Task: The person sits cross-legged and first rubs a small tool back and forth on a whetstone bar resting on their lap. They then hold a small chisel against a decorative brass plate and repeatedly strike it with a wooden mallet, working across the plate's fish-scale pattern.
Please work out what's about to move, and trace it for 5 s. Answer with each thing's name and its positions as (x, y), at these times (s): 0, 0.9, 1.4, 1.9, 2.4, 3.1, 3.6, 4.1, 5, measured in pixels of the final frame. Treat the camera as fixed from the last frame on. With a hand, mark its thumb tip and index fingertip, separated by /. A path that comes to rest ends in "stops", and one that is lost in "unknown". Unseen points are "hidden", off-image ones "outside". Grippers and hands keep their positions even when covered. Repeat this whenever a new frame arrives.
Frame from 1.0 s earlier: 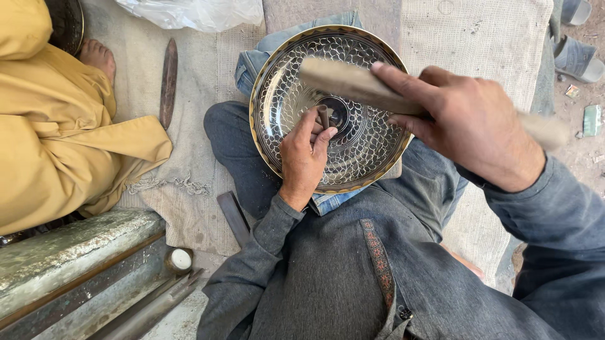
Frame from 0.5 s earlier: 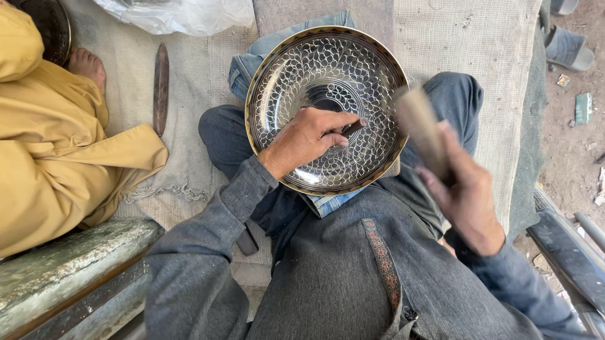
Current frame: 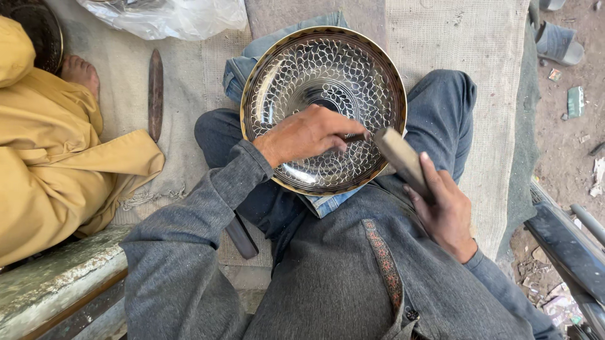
wooden mallet stick: (413, 173) (409, 158) (397, 102) (423, 64) (452, 92) (435, 42) (453, 7) (464, 13) (443, 85)
small metal chisel: (354, 138) (349, 128) (293, 144) (324, 83) (358, 82) (343, 67) (314, 72) (317, 72) (361, 78)
left hand: (347, 146)/(365, 132) (343, 140)/(358, 119) (307, 151)/(300, 135) (334, 98)/(329, 75) (355, 96)/(370, 70) (348, 86)/(347, 55) (327, 84)/(313, 65) (332, 82)/(316, 63) (359, 94)/(368, 62)
right hand: (408, 192)/(428, 155) (405, 186)/(422, 142) (394, 137)/(409, 90) (405, 101)/(436, 54) (436, 121)/(467, 73) (424, 80)/(426, 21) (368, 29)/(346, 2) (375, 27)/(360, 2) (426, 126)/(440, 72)

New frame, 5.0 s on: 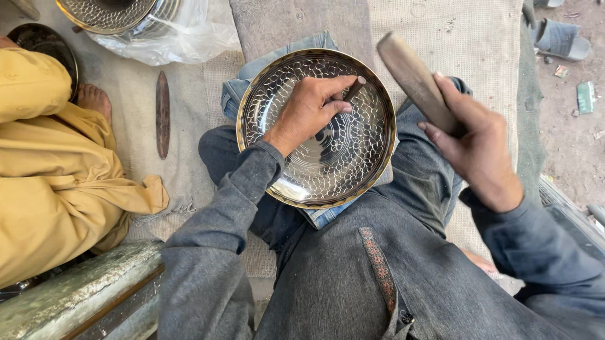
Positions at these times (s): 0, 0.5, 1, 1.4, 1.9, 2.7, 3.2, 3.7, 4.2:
wooden mallet stick: (432, 94) (422, 131) (452, 107) (450, 45) (443, 43) (431, 89) (424, 137) (440, 138) (454, 95)
small metal chisel: (353, 91) (365, 100) (345, 87) (317, 91) (319, 93) (353, 91) (370, 109) (367, 109) (336, 94)
left hand: (352, 107)/(358, 76) (356, 114)/(372, 91) (347, 106)/(349, 77) (331, 102)/(317, 84) (333, 101)/(320, 84) (352, 110)/(356, 81) (360, 121)/(379, 102) (359, 121)/(376, 100) (345, 109)/(339, 83)
right hand: (419, 134)/(428, 82) (415, 159)/(436, 115) (420, 116)/(425, 66) (371, 67)/(347, 36) (373, 64)/(350, 37) (418, 123)/(422, 73) (418, 167)/(447, 127) (421, 167)/(452, 130) (413, 104)/(401, 53)

